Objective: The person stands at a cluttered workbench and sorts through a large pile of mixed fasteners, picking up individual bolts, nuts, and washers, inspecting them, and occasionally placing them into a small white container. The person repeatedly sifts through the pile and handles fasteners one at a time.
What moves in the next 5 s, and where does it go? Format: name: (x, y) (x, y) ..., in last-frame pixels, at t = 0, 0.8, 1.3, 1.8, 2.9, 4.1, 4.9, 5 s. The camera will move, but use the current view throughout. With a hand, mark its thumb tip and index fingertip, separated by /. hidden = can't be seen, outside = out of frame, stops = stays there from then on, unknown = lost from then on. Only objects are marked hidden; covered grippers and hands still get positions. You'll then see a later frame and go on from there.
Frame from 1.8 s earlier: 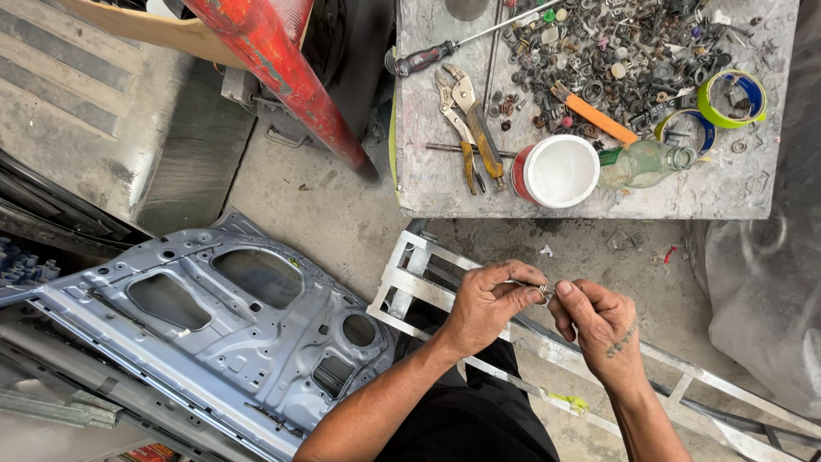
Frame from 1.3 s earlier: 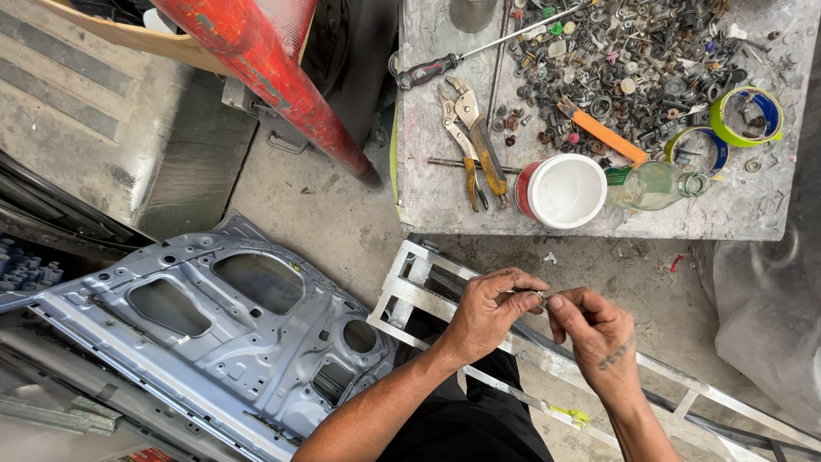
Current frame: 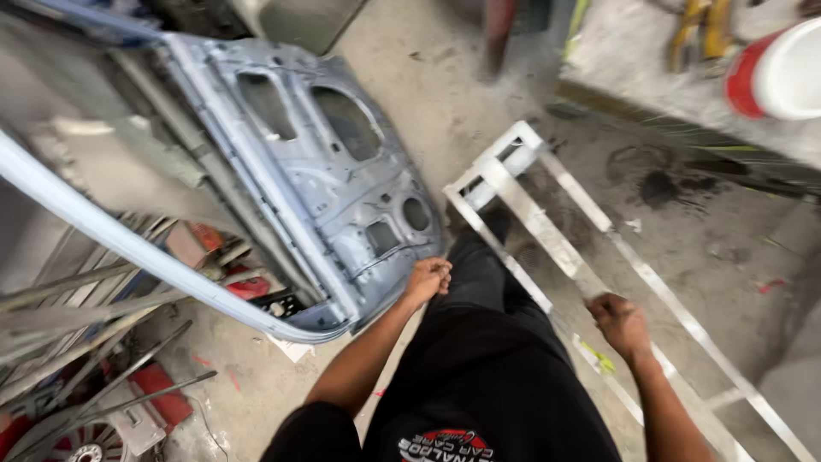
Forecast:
left hand: (454, 262)/(460, 263) (374, 244)/(381, 244) outside outside outside outside outside outside
right hand: (580, 295)/(582, 297) (581, 265)/(578, 267) (626, 61)/outside (623, 64)/(722, 33) (610, 72)/(722, 17) (605, 95)/(691, 60) outside outside

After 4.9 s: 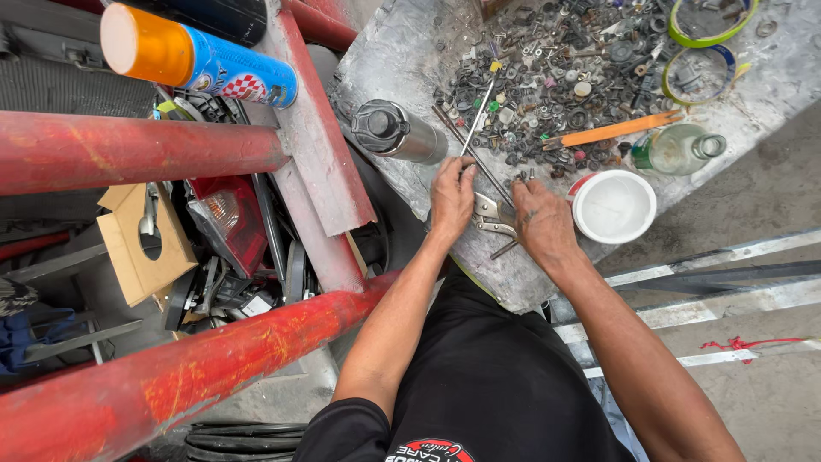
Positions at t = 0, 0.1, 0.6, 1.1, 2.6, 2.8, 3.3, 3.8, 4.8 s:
left hand: (478, 150)/(480, 143) (487, 141)/(489, 132) (516, 114)/(516, 105) (529, 128)/(534, 119) (498, 124)/(497, 114) stops
right hand: (514, 191)/(507, 178) (514, 180)/(507, 165) (529, 182)/(520, 157) (546, 160)/(545, 123) (550, 114)/(557, 74) (552, 109)/(554, 70) (577, 42)/(565, 22) (580, 47)/(575, 36) (570, 39)/(571, 28)

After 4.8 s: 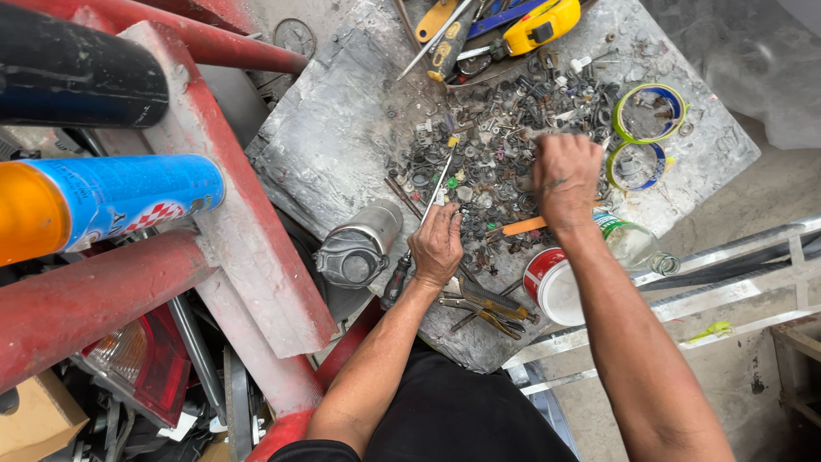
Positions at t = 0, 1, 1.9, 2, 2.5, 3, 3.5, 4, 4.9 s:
small dark bolt: hidden hidden hidden hidden hidden hidden hidden (582, 92) (536, 226)
left hand: (463, 204)/(460, 192) (464, 203)/(464, 191) (465, 202)/(464, 190) (465, 203)/(464, 191) (464, 204)/(462, 190) (464, 202)/(461, 190) (464, 204)/(460, 192) (464, 204)/(460, 192) (525, 230)/(534, 217)
right hand: (531, 132)/(533, 121) (550, 141)/(589, 79) (552, 143)/(570, 100) (575, 123)/(588, 86) (590, 91)/(593, 91) (584, 89)/(584, 81) (568, 88)/(583, 87) (572, 82)/(574, 84) (537, 232)/(541, 229)

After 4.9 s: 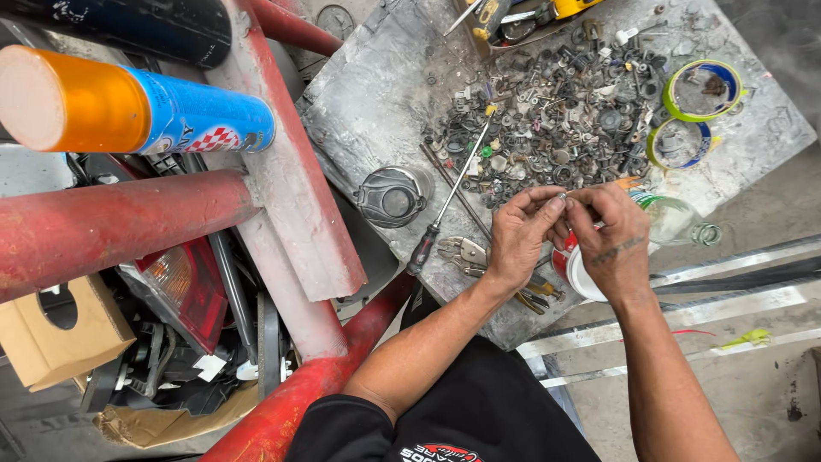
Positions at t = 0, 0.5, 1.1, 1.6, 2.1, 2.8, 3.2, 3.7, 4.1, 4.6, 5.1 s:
small metal nut: (564, 196) (535, 202) (537, 196) (529, 191) (522, 188) (488, 200) (469, 207) (458, 210) (462, 217) hidden hidden
small dark bolt: (571, 196) (541, 203) (543, 197) hidden hidden hidden hidden hidden hidden hidden hidden
left hand: (560, 198)/(569, 188) (533, 192)/(540, 187) (537, 184)/(546, 182) (532, 180)/(536, 179) (521, 180)/(528, 178) (488, 184)/(490, 179) (470, 200)/(470, 194) (456, 202)/(461, 198) (460, 213)/(460, 206) (461, 208)/(460, 203) (453, 211)/(449, 202)
right hand: (572, 202)/(576, 199) (538, 209)/(542, 205) (539, 202)/(542, 195) (559, 195)/(557, 184) (574, 161)/(574, 142) (579, 147)/(579, 134) (577, 176)/(574, 158) (538, 227)/(530, 206) (515, 218)/(503, 183) (509, 224)/(502, 195) (471, 188)/(447, 154)

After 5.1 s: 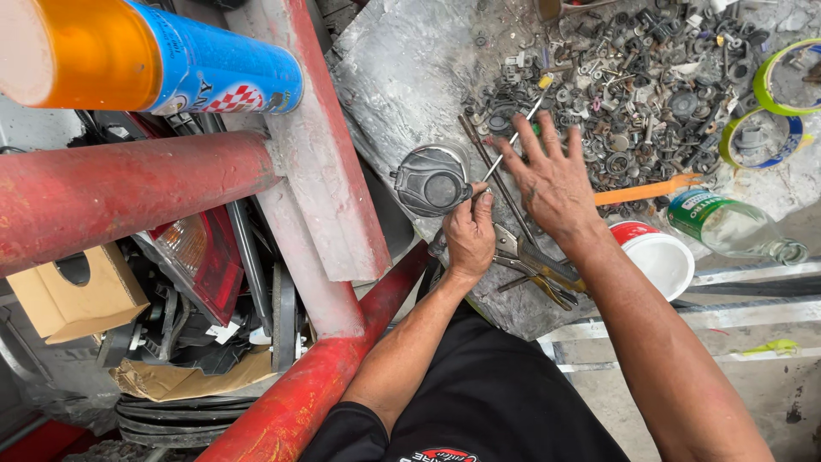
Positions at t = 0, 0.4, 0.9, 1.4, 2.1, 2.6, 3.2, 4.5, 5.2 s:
right hand: (513, 164)/(490, 122) (511, 166)/(489, 123) (501, 151)/(484, 109) (494, 127)/(481, 101) (511, 151)/(507, 104) (511, 158)/(501, 121) (495, 105)/(513, 54) (526, 163)/(542, 119) (549, 56)/(551, 48)

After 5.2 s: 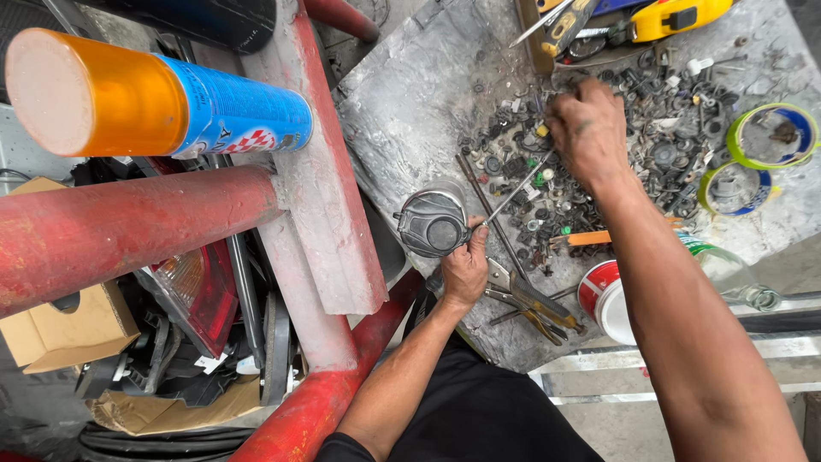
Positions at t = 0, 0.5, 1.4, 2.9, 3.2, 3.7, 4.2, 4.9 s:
small metal nut: hidden (555, 236) (611, 279) (609, 287) (607, 284) (603, 289) (599, 294) (597, 296)
long metal bolt: hidden (602, 223) (639, 284) (632, 301) (629, 299) (627, 306) (615, 306) (603, 303)
left hand: (486, 221)/(484, 213) (545, 239)/(555, 233) (599, 279)/(615, 272) (603, 294)/(614, 279) (602, 289)/(612, 277) (598, 293)/(611, 280) (589, 300)/(601, 290) (591, 300)/(604, 292)
right hand: (543, 104)/(545, 98) (613, 224)/(639, 181) (654, 293)/(668, 275) (642, 315)/(648, 310) (638, 316)/(645, 299) (637, 321)/(651, 311) (630, 320)/(630, 321) (617, 317)/(611, 315)

